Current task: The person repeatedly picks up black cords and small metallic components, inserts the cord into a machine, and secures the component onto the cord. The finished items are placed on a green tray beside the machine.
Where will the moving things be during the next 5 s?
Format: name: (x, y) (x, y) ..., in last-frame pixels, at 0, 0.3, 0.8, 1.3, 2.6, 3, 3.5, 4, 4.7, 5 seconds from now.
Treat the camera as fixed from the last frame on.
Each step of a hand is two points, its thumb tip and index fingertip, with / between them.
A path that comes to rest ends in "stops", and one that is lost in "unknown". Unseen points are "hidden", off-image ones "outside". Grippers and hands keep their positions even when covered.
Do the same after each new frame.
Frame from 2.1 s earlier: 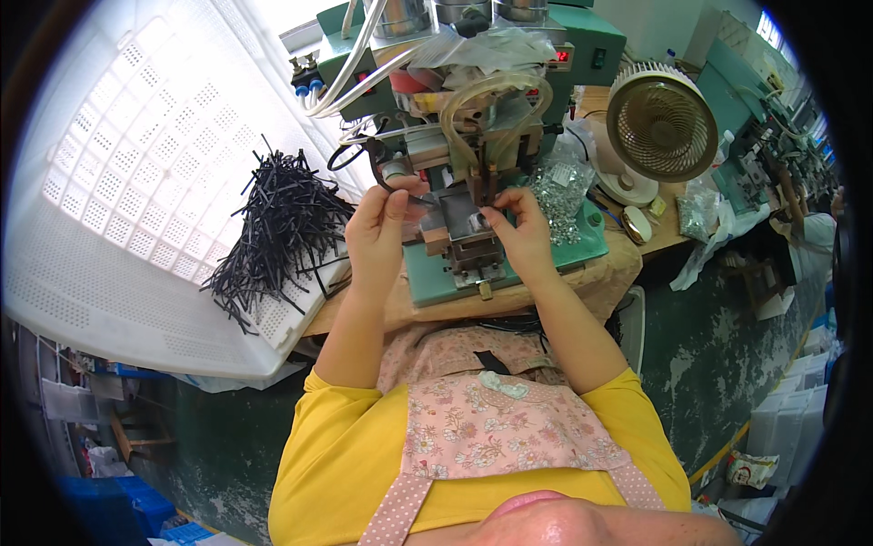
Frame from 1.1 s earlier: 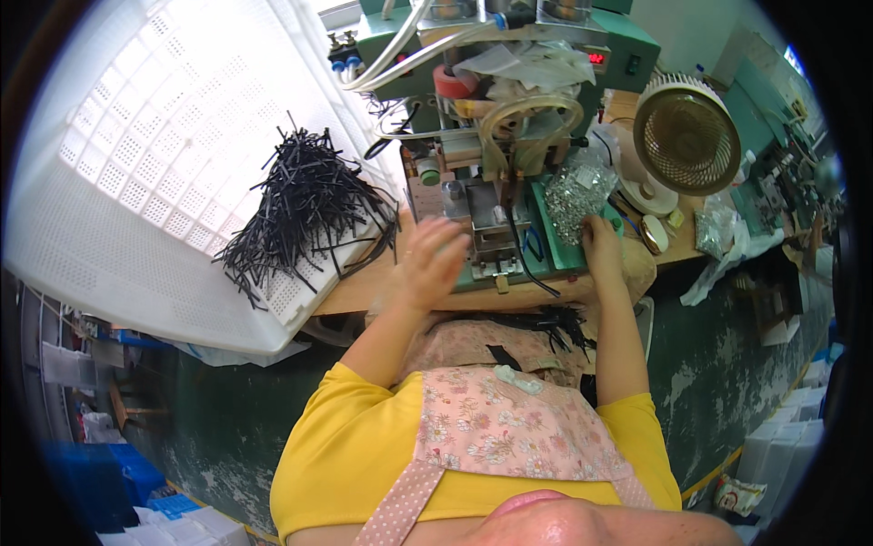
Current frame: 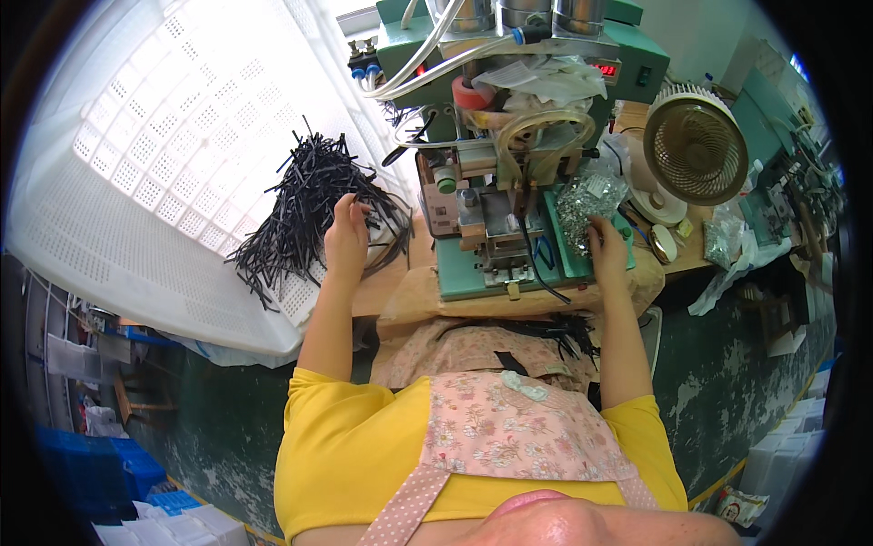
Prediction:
black cord: (371, 216) (426, 201) (451, 169) (552, 273) (534, 272) (534, 272) (534, 272) hidden hidden hidden
black cord: hidden hidden hidden hidden hidden (386, 210) (521, 284) (533, 282) (535, 266) (535, 266)
left hand: (359, 208)/(353, 196) (419, 215)/(425, 200) (441, 183)/(454, 176) (529, 263)/(539, 250) (375, 192)/(378, 188) (375, 204)/(365, 190) (522, 266)/(534, 251) (532, 261)/(540, 250) (429, 208)/(436, 183) (359, 220)/(357, 217)
right hand: (590, 231)/(592, 221) (578, 225)/(581, 217) (519, 217)/(529, 210) (604, 211)/(613, 204) (587, 228)/(587, 220) (565, 220)/(565, 210) (522, 213)/(531, 203) (608, 245)/(608, 236) (584, 225)/(583, 219) (584, 227)/(583, 221)

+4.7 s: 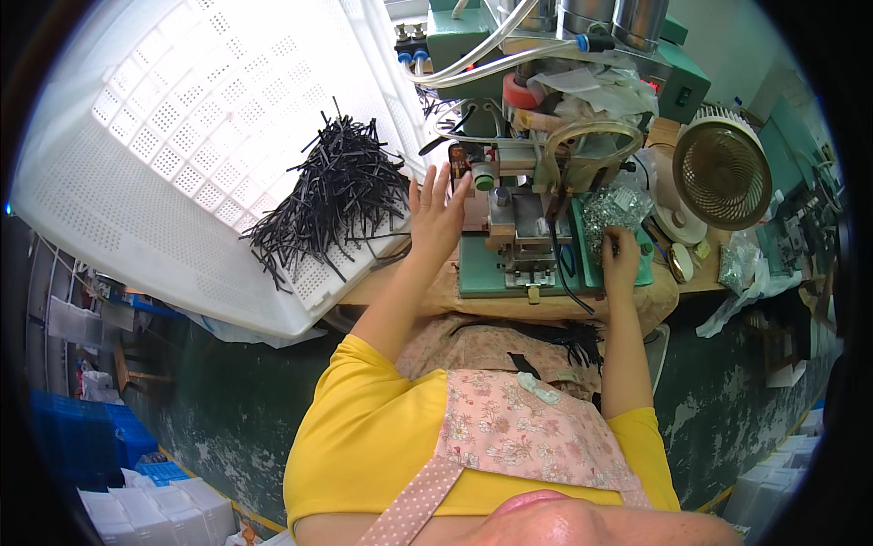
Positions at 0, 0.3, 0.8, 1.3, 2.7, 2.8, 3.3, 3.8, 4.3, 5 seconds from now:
black cord: hidden hidden (404, 208) (426, 228) (553, 271) (553, 271) (553, 271) hidden hidden hidden
black cord: hidden hidden hidden hidden hidden hidden hidden (435, 221) (551, 288) (555, 270)
left hand: (456, 202)/(466, 178) (382, 207)/(381, 204) (392, 199)/(392, 192) (484, 231)/(491, 216) (405, 175)/(399, 164) (391, 173)/(385, 167) (367, 170)/(363, 167) (434, 202)/(434, 185) (557, 272)/(564, 264) (497, 240)/(500, 221)
right hand: (607, 236)/(607, 229) (607, 237)/(607, 231) (581, 228)/(583, 217) (553, 221)/(565, 213) (606, 237)/(607, 233) (606, 237)/(607, 232) (597, 232)/(599, 228) (550, 218)/(561, 209) (639, 230)/(645, 224) (625, 248)/(626, 243)

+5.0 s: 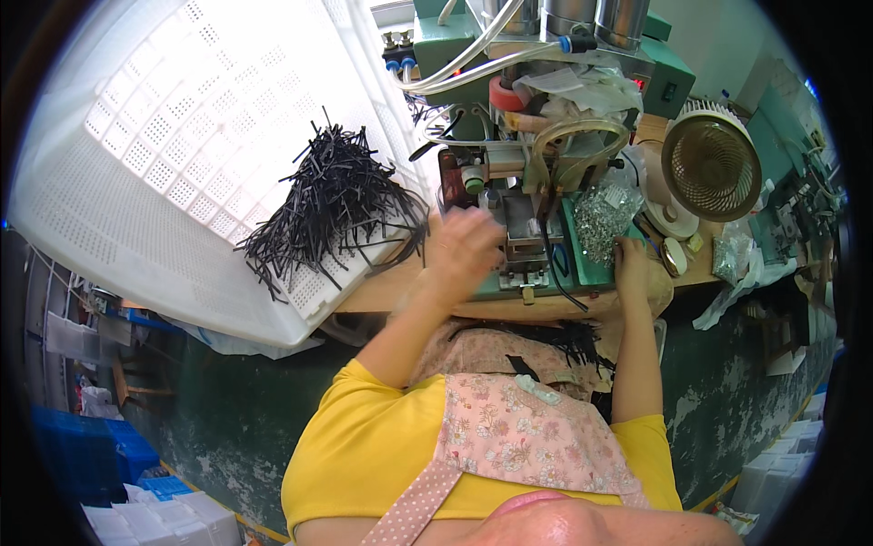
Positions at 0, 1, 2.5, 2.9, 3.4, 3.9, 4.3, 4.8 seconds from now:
left hand: (490, 243)/(492, 224) (385, 194)/(386, 185) (457, 505)/(504, 505) (477, 510)/(523, 479) (444, 522)/(475, 507) (521, 473)/(512, 457) (511, 488)/(497, 462) (512, 500)/(496, 454)
right hand: (617, 245)/(618, 240) (577, 227)/(577, 218) (599, 231)/(601, 226) (597, 232)/(600, 226) stops

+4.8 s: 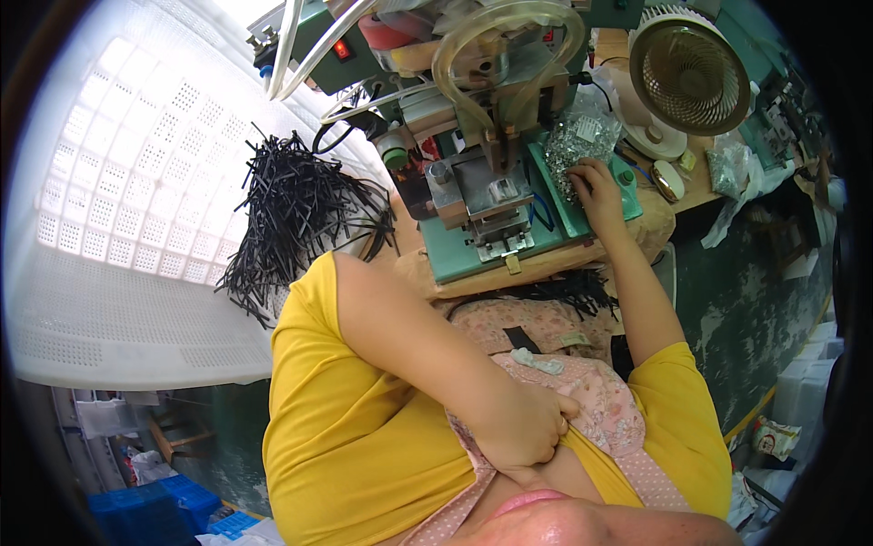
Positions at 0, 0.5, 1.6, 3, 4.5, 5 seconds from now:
left hand: (533, 494)/(512, 444) (548, 504)/(517, 464) (533, 536)/(546, 522) (389, 273)/(406, 257) (518, 228)/(530, 213) (514, 224)/(527, 212)
right hand: (573, 177)/(573, 169) (574, 179)/(575, 170) (574, 179)/(571, 169) (575, 176)/(577, 173) (599, 153)/(609, 143) (607, 190)/(605, 179)

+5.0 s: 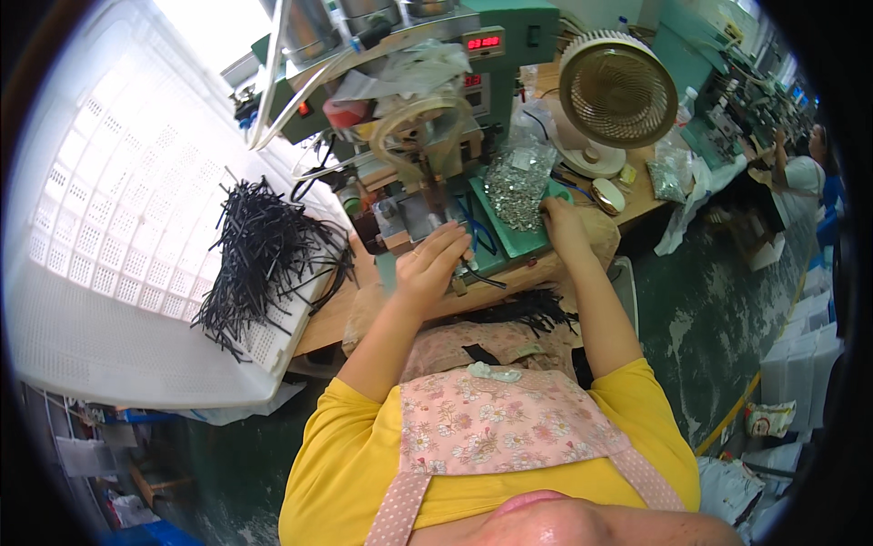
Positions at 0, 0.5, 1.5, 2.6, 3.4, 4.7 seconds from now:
black cord: hidden hidden (332, 235) (474, 259) (474, 259) hidden
black cord: hidden hidden hidden hidden (327, 239) (475, 272)
left hand: (456, 249)/(465, 237) (350, 243)/(345, 234) (341, 235)/(345, 220) (440, 267)/(436, 250) (314, 241)/(313, 233) (463, 253)/(469, 238)
right hand: (549, 213)/(546, 203) (547, 205)/(544, 196) (466, 206)/(465, 196) (547, 220)/(545, 214) (516, 205)/(514, 198) (552, 209)/(553, 201)

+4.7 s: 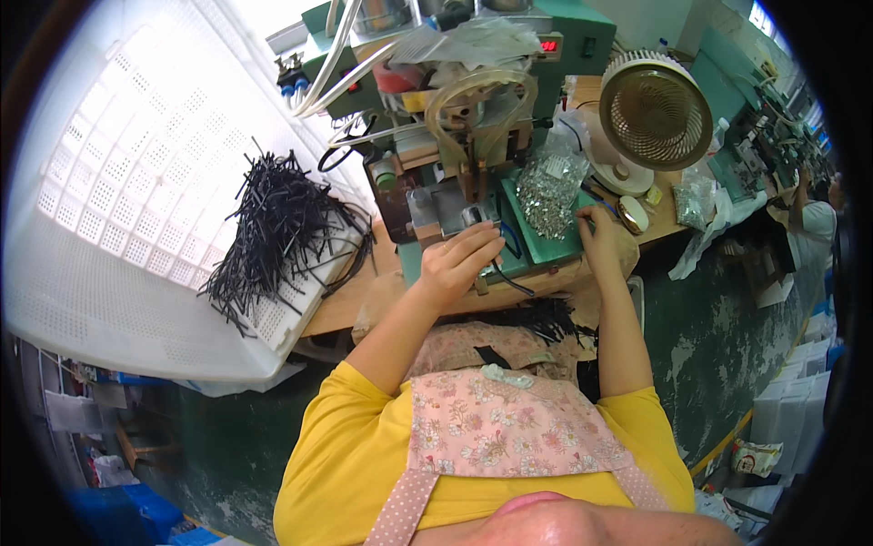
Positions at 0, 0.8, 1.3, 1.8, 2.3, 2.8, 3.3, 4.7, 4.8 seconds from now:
black cord: hidden hidden (369, 227) (394, 229) (504, 271) (507, 263) (502, 254) hidden hidden
black cord: hidden hidden hidden hidden hidden hidden hidden (379, 214) (495, 272)
left hand: (491, 252)/(500, 238) (348, 249)/(348, 235) (368, 241)/(367, 237) (393, 234)/(396, 216) (492, 259)/(500, 245) (496, 258)/(505, 247) (371, 261)/(359, 257) (420, 218)/(428, 206) (479, 253)/(488, 239)
right hand: (579, 220)/(580, 211) (555, 208)/(553, 198) (543, 212)/(542, 207) (482, 208)/(488, 197) (560, 187)/(568, 175) (553, 232)/(553, 223) (551, 209)/(551, 202) (478, 205)/(486, 197) (492, 201)/(501, 192)

